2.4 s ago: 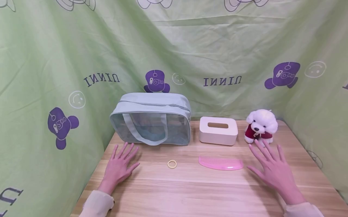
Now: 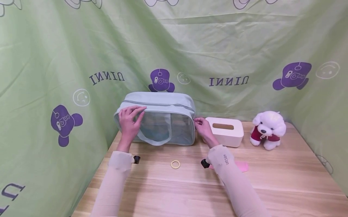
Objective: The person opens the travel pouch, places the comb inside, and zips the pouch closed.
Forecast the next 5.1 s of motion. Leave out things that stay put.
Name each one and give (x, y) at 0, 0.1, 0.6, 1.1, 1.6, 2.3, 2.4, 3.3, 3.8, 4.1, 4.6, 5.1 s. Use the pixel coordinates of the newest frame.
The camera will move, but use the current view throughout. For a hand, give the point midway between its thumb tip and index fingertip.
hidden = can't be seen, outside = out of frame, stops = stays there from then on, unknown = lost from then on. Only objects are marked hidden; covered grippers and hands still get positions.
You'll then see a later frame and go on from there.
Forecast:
left hand: (144, 110) (144, 110) (144, 110) (144, 110) (144, 110) (144, 111) (144, 111) (144, 112) (145, 112) (144, 112) (144, 111) (153, 102)
right hand: (194, 122) (193, 122) (194, 121) (196, 115) (193, 109) (180, 102) (178, 101) (165, 100) (160, 100) (162, 101) (174, 101) (176, 105)

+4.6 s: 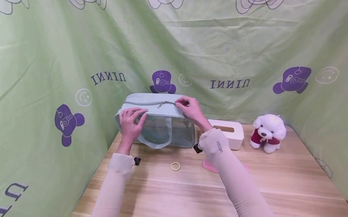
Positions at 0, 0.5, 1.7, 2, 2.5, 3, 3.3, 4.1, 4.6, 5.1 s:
left hand: (146, 112) (155, 104) (161, 107) (161, 107) (160, 105) (154, 104) (151, 104) (143, 103) (138, 102) (132, 102)
right hand: (176, 103) (178, 106) (177, 107) (177, 107) (177, 107) (179, 106) (181, 106) stops

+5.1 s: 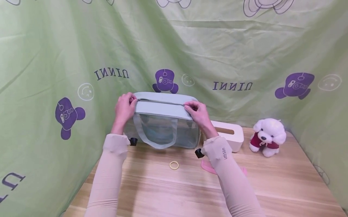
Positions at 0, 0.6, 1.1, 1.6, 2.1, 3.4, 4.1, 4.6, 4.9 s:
left hand: (135, 99) (128, 100) (126, 101) (126, 101) (130, 102) (144, 95) stops
right hand: (185, 105) (185, 106) (185, 106) (185, 106) (185, 107) (187, 110) (214, 120) (234, 148) (240, 158)

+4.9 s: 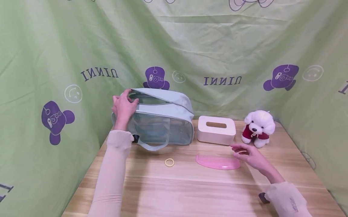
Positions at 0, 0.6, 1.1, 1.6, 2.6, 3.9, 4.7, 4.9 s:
pink plastic comb: (218, 162) (218, 162) (218, 163) (218, 163) (218, 160) (234, 134) (212, 117) (195, 110)
right hand: (233, 151) (235, 160) (233, 164) (232, 166) (232, 161) (252, 134) (231, 122) (213, 113)

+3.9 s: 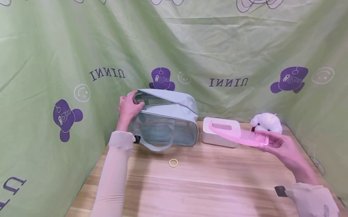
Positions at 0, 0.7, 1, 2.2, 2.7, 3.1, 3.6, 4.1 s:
pink plastic comb: (239, 136) (217, 118) (201, 111) (176, 104) (170, 103) (168, 104) (165, 104) (159, 129)
right hand: (258, 136) (236, 123) (219, 115) (189, 103) (181, 102) (178, 101) (173, 100) (171, 99)

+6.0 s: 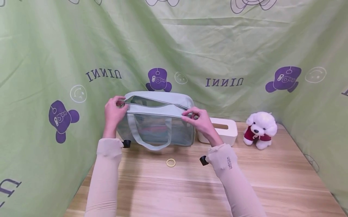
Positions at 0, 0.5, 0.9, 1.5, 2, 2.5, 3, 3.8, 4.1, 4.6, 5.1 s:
right hand: (182, 116) (183, 117) (182, 117) (183, 117) (183, 116) (183, 112) (180, 108) (181, 106) (183, 106) (182, 107) (178, 103)

